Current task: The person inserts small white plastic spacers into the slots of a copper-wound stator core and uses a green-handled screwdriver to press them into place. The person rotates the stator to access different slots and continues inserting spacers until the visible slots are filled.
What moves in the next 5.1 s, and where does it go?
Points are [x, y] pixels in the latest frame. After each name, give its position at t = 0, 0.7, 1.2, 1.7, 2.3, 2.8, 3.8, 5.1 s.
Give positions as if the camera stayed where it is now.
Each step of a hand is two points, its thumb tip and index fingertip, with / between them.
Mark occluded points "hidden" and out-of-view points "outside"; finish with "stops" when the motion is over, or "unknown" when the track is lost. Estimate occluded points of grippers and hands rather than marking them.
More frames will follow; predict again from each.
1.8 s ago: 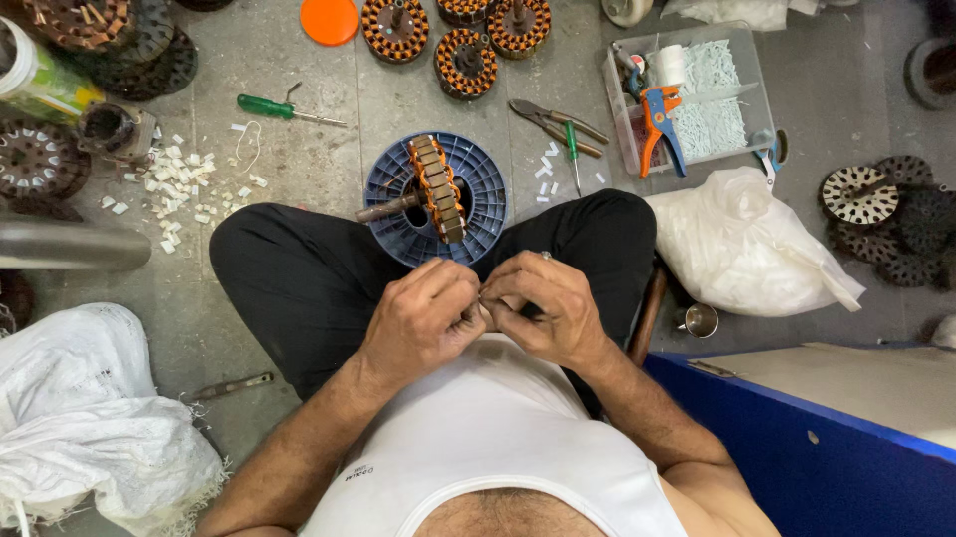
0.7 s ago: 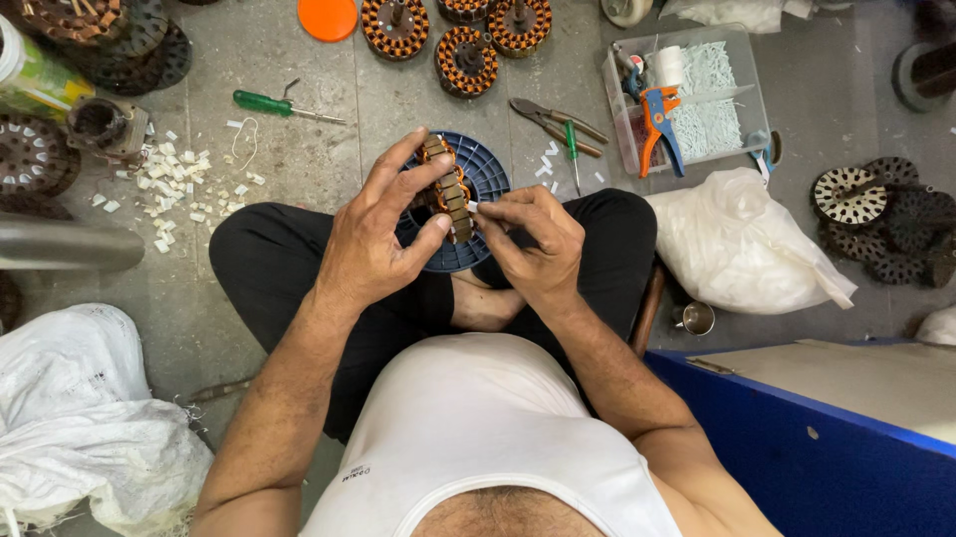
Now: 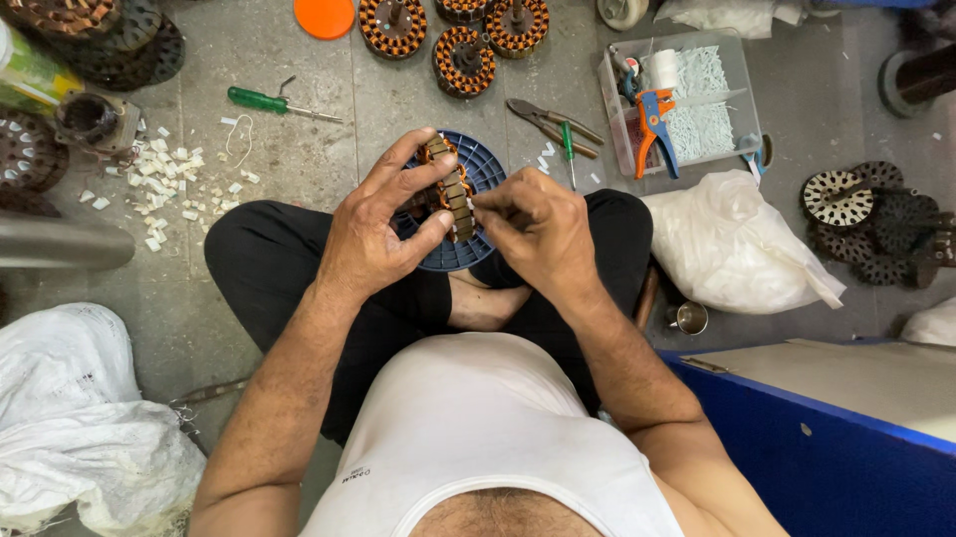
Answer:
copper-wound stator core with shaft: [451, 188] [444, 190] [442, 193] [442, 192] [440, 196] [437, 196] [439, 195] [472, 187]
green-handled screwdriver: [569, 154] [569, 154] [569, 154] [569, 154] [569, 154] [569, 154] [569, 150] [576, 205]
left hand: [448, 222]/[449, 164] [441, 224]/[446, 161] [443, 226]/[445, 165] [439, 228]/[442, 164] [441, 231]/[442, 167] [434, 228]/[443, 168] [454, 273]/[432, 135] [499, 230]/[493, 168]
right hand: [480, 215]/[482, 199] [479, 206]/[478, 195] [473, 212]/[471, 197] [476, 214]/[477, 199] [468, 217]/[469, 202] [465, 213]/[481, 200] [569, 171]/[577, 155] [521, 206]/[554, 186]

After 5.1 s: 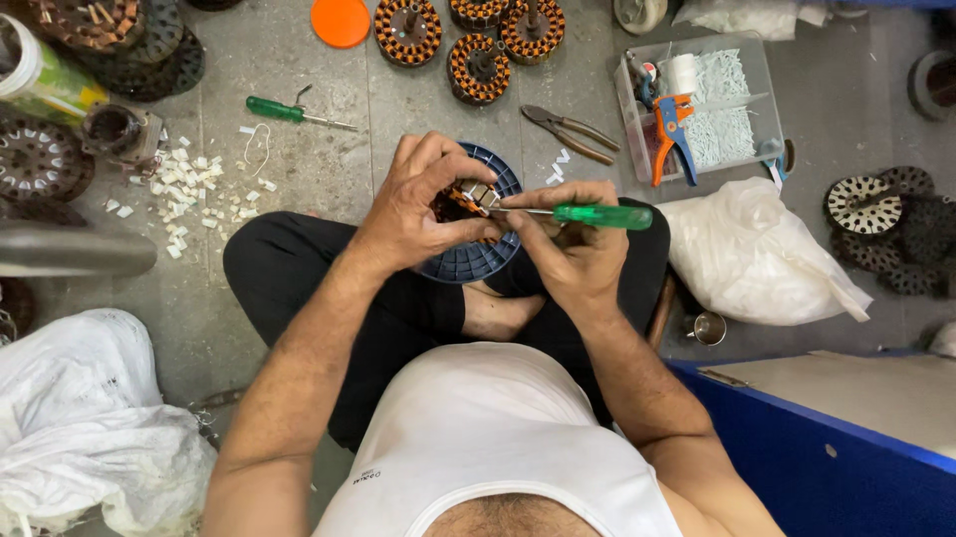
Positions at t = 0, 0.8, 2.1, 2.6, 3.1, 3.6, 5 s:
green-handled screwdriver: [575, 213] [545, 238] [542, 220] [593, 207] [572, 232] [569, 262] [536, 254]
left hand: [497, 240]/[490, 178] [497, 227]/[490, 176] [500, 221]/[490, 177] [504, 227]/[487, 176] [505, 233]/[419, 136] [465, 243]/[446, 133] [477, 270]/[450, 158]
right hand: [518, 216]/[550, 196] [497, 219]/[515, 216] [493, 204]/[522, 195] [537, 203]/[575, 184] [514, 223]/[543, 207] [501, 249]/[531, 241] [493, 243]/[512, 233]

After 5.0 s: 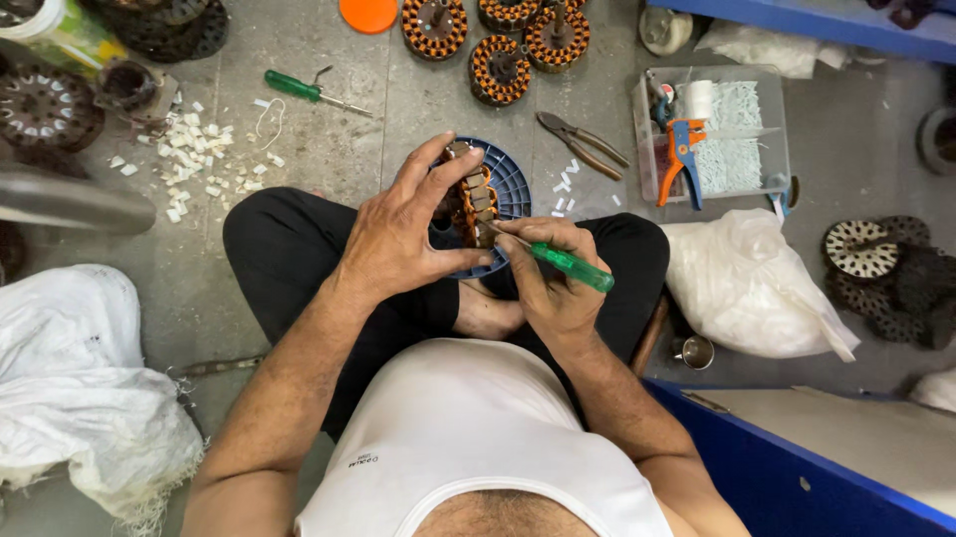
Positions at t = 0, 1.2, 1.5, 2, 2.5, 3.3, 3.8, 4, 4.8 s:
green-handled screwdriver: [551, 257] [583, 224] [581, 230] [557, 247] [570, 215] [579, 231] [537, 206] [509, 211] [572, 194]
left hand: [487, 268]/[476, 152] [471, 229]/[480, 156] [470, 226]/[483, 161] [472, 224]/[485, 159] [468, 219]/[478, 161] [466, 220]/[475, 161] [492, 252]/[480, 157] [490, 251]/[483, 160] [487, 250]/[467, 207]
right hand: [508, 242]/[528, 233] [541, 224]/[566, 206] [529, 229]/[564, 209] [513, 230]/[540, 220] [517, 217]/[542, 203] [518, 220]/[549, 220] [500, 207]/[525, 185] [485, 209]/[494, 186] [514, 199]/[545, 175]

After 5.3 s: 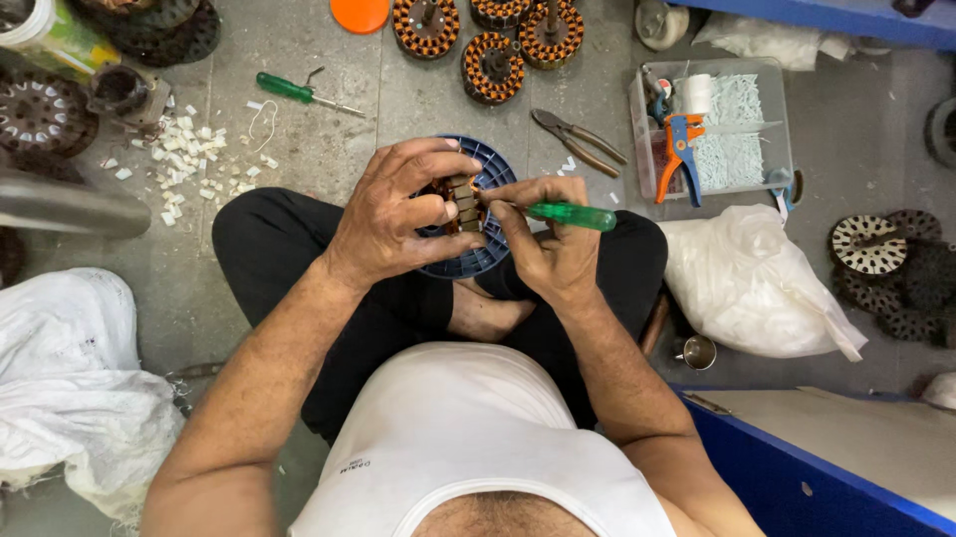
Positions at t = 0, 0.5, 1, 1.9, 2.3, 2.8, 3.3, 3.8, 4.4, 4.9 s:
green-handled screwdriver: [553, 212] [558, 171] [549, 185] hidden hidden [600, 173] stops
small white plastic spacer: hidden hidden hidden hidden hidden [519, 278] [500, 314] [497, 267] [495, 212] [489, 205]
left hand: [485, 248]/[442, 217] [483, 252]/[444, 223] [483, 251]/[447, 224] [423, 253]/[382, 200] [385, 243]/[348, 209] [496, 319]/[492, 278] [493, 330]/[491, 309] [502, 334]/[494, 321] [468, 219]/[465, 154] [465, 216]/[467, 154]
right hand: [493, 204]/[515, 195] [509, 192]/[542, 159] [503, 199]/[535, 172] [593, 159]/[594, 150] [575, 174]/[576, 167] [537, 287]/[536, 264] [514, 316]/[513, 302] [511, 325]/[515, 316] [502, 224]/[505, 203] [494, 220]/[502, 204]

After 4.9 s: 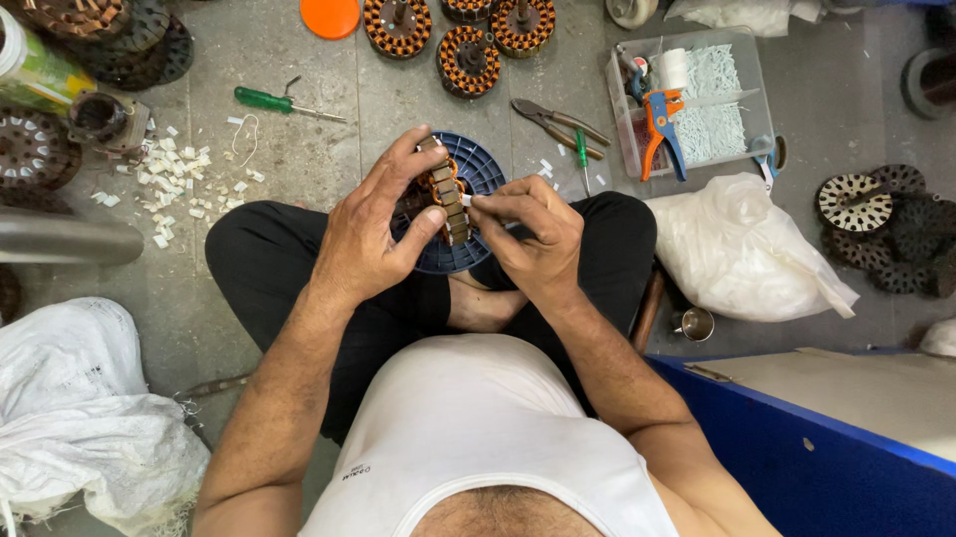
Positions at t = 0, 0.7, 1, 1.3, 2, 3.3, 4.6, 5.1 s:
green-handled screwdriver: [583, 158] [583, 158] [583, 158] [583, 158] [583, 158] hidden [604, 167] [514, 241]
left hand: [443, 212]/[438, 150] [442, 219]/[439, 158] [444, 222]/[442, 161] [444, 223]/[444, 163] [439, 234]/[436, 168] [410, 210]/[427, 159] [451, 246]/[428, 142] [458, 246]/[435, 140]
right hand: [473, 214]/[479, 198] [477, 219]/[475, 198] [476, 215]/[475, 199] [481, 217]/[476, 198] [476, 214]/[476, 198] [532, 158]/[542, 150] [580, 169]/[604, 154] [482, 236]/[514, 215]

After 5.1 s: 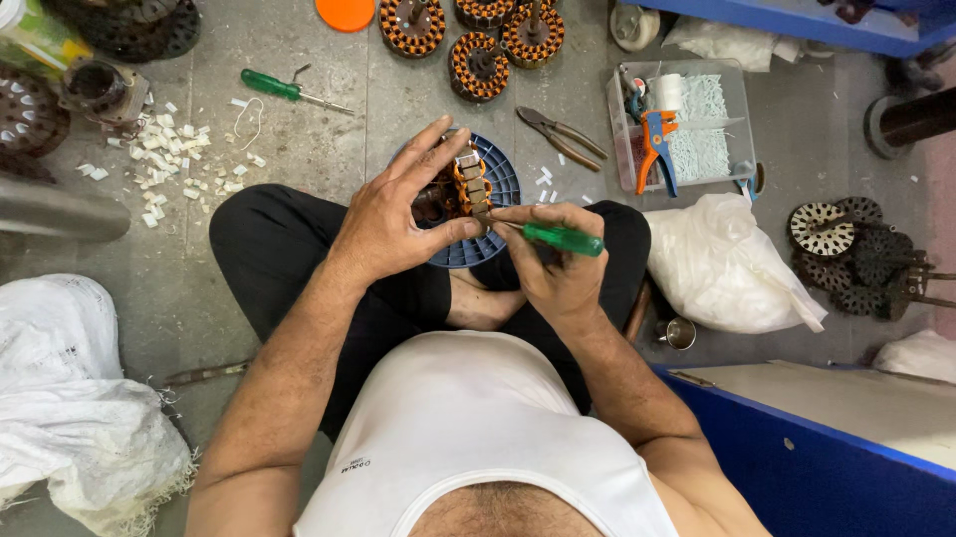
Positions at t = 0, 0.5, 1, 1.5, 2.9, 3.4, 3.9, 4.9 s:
green-handled screwdriver: [547, 233] [469, 244] [580, 216] [571, 233] [570, 233] [557, 219] [476, 227] [556, 204]
left hand: [482, 238]/[467, 134] [473, 229]/[475, 138] [465, 224]/[472, 141] [466, 221]/[475, 145] [463, 217]/[471, 149] [481, 247]/[472, 144] [475, 239]/[470, 149] [478, 248]/[460, 209]
right hand: [506, 229]/[543, 210] [476, 233]/[470, 216] [536, 220]/[567, 203] [518, 228]/[563, 216] [510, 220]/[546, 216] [503, 213]/[543, 199] [466, 221]/[465, 198] [504, 202]/[535, 182]

